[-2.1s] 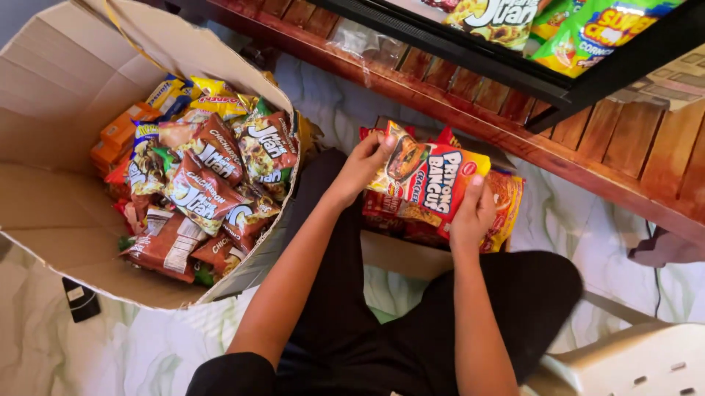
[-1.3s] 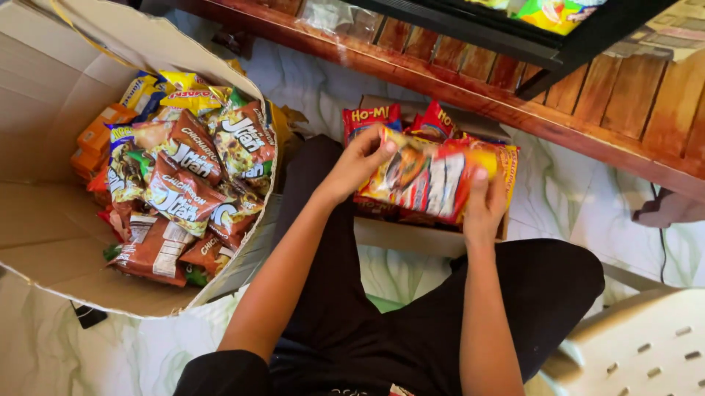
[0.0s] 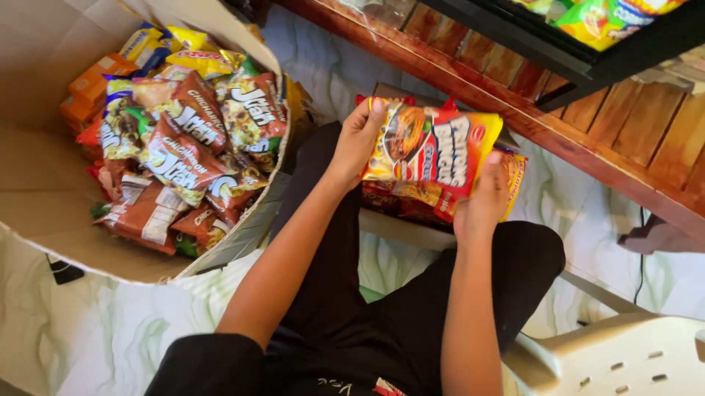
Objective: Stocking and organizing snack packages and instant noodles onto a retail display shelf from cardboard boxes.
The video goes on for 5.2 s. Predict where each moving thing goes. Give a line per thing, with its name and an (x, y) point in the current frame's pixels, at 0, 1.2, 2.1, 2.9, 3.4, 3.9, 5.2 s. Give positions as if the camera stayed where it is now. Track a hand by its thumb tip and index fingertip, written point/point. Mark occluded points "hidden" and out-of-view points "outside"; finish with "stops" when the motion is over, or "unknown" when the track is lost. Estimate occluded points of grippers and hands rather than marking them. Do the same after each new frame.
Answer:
red and yellow Pritong Bangus packet: (432, 146) (266, 118) (236, 128) (236, 128) (298, 150) (288, 161) (142, 28)
red and yellow Pritong Bangus packet: hidden hidden outside (319, 70) (195, 70) (172, 49) (172, 49)
left hand: (378, 104)/(395, 113) (253, 196)/(231, 154) outside (293, 133)/(261, 97) (275, 190)/(261, 181) (244, 188)/(241, 167) outside
right hand: (496, 157)/(481, 148) (273, 185)/(240, 147) outside (306, 95)/(318, 34) (227, 85)/(231, 63) (245, 152)/(237, 109) outside

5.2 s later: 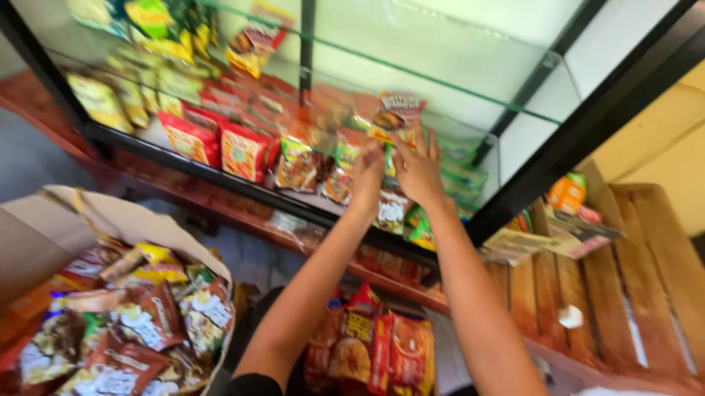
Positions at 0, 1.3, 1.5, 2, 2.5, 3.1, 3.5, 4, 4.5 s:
red and yellow Pritong Bangus packet: (397, 119) (166, 299) (118, 257) stops
green Piattos chip bag: (160, 24) (160, 24) (160, 24) (160, 24) (160, 24) (160, 24) (160, 24) (223, 64) (370, 116)
blue Fishda snack bag: (101, 13) (101, 13) (101, 13) (101, 13) (101, 13) (101, 13) outside (213, 27) (361, 72)
blue Fishda snack bag: hidden hidden hidden hidden hidden hidden hidden outside (297, 51)
left hand: (382, 158)/(379, 144) (93, 369)/(104, 365) (72, 376)/(85, 368) (227, 248)/(230, 237) (256, 125)/(251, 113) (202, 79)/(146, 48) (198, 75)/(133, 37) (239, 88)/(185, 35) (375, 135)/(339, 93)
right hand: (397, 152)/(393, 133) (145, 290)/(143, 284) (118, 275)/(136, 263) (239, 251)/(241, 226) (310, 136)/(305, 123) (170, 28)/outside outside (233, 24)/(233, 23) (378, 67)/(381, 61)

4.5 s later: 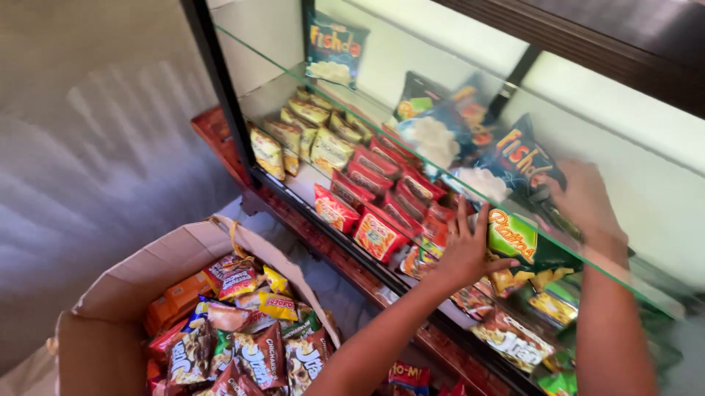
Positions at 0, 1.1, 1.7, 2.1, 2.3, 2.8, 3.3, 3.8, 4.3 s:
red and yellow Pritong Bangus packet: hidden hidden hidden hidden hidden hidden hidden (556, 228) (634, 222)
green Piattos chip bag: (520, 247) hidden (561, 355) stops
blue Fishda snack bag: (512, 165) hidden (689, 390) stops
blue Fishda snack bag: (443, 130) hidden (507, 261) stops
blue Fishda snack bag: (336, 53) (328, 57) (385, 118) (440, 180) (473, 191) (603, 252) outside outside outside
left hand: (517, 266)/(484, 202) (356, 173)/(353, 147) (393, 165)/(354, 141) (485, 244)/(440, 194) (500, 241)/(468, 202) (518, 378)/(569, 382) (559, 378)/(592, 334) (536, 343)/(566, 327) (516, 318)/(557, 313)
right hand: (543, 180)/(549, 171) (342, 77)/(334, 48) (408, 124)/(392, 112) (482, 184)/(458, 172) (513, 202)/(497, 182) (619, 305)/(632, 259) (641, 343)/outside (549, 238)/(565, 230) (654, 229)/(644, 216)

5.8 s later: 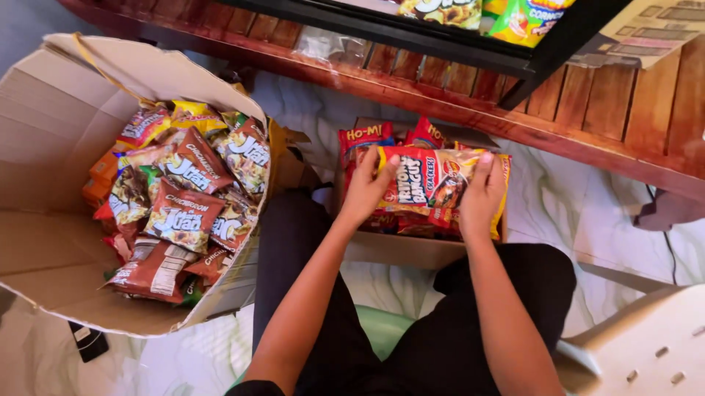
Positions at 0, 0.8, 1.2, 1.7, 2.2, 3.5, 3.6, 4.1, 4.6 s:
red and yellow Pritong Bangus packet: (427, 179) (415, 188) (351, 180) (198, 141) (152, 118) stops
green Piattos chip bag: outside outside outside outside outside (504, 56) (471, 100) (438, 204) (446, 185)
left hand: (396, 159)/(391, 157) (372, 150)/(382, 160) (266, 161)/(276, 169) (204, 226)/(200, 217) (375, 71)/(376, 42) (438, 93)/(429, 81) (408, 119)/(404, 112) (384, 168)/(379, 166) (402, 158)/(397, 153)
right hand: (489, 155)/(472, 157) (469, 156)/(458, 155) (330, 197)/(332, 145) (233, 156)/(235, 131) outside (653, 62)/(529, 49) (558, 98)/(496, 92) (489, 189)/(462, 178) (469, 187)/(466, 174)

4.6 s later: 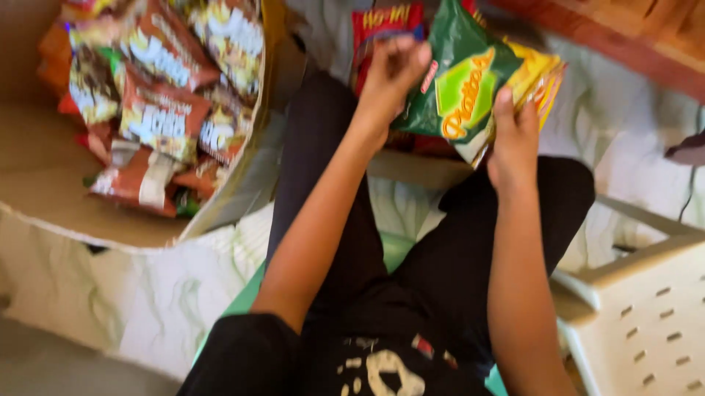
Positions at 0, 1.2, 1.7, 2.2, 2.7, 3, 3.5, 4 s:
green Piattos chip bag: (471, 88) (479, 71) (481, 111) (454, 112) (276, 33) (183, 115) (183, 101) (183, 101)
left hand: (418, 45)/(411, 36) (431, 63)/(421, 69) (460, 89)/(441, 89) (411, 45)/(439, 43) (259, 62)/(258, 29) (249, 150)/(219, 144) (273, 71)/(240, 45) unknown
right hand: (500, 94)/(498, 74) (506, 96)/(479, 123) (536, 78)/(519, 75) (536, 69)/(508, 57) (347, 35)/(361, 5) (243, 89)/(206, 48) outside unknown

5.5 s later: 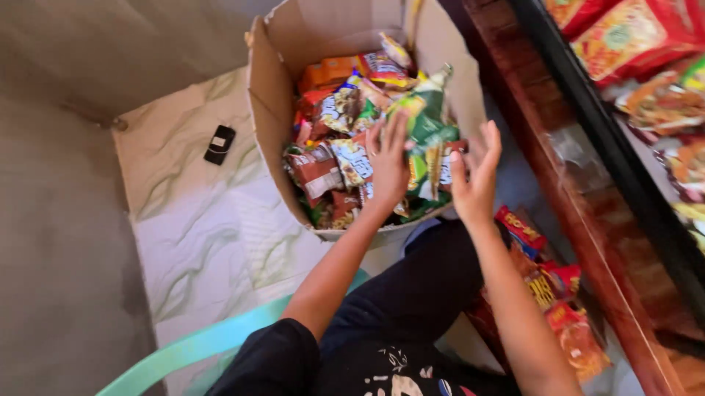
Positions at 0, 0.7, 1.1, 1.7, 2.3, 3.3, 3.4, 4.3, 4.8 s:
green Piattos chip bag: (419, 110) (434, 148) (434, 148) (434, 148) (434, 148) (434, 148) (434, 148) (434, 148) (411, 99)
green Piattos chip bag: outside outside outside outside outside (627, 319) (631, 320) (612, 214) (451, 113)
left hand: (400, 153)/(405, 114) (498, 146)/(512, 130) outside outside outside (577, 247)/(578, 274) (579, 250)/(576, 275) (529, 157)/(544, 155) (431, 133)/(415, 81)
right hand: (454, 156)/(491, 124) (514, 170)/(516, 140) outside outside outside (632, 328)/(618, 320) (630, 320)/(617, 315) (576, 239)/(615, 225) (470, 156)/(511, 131)

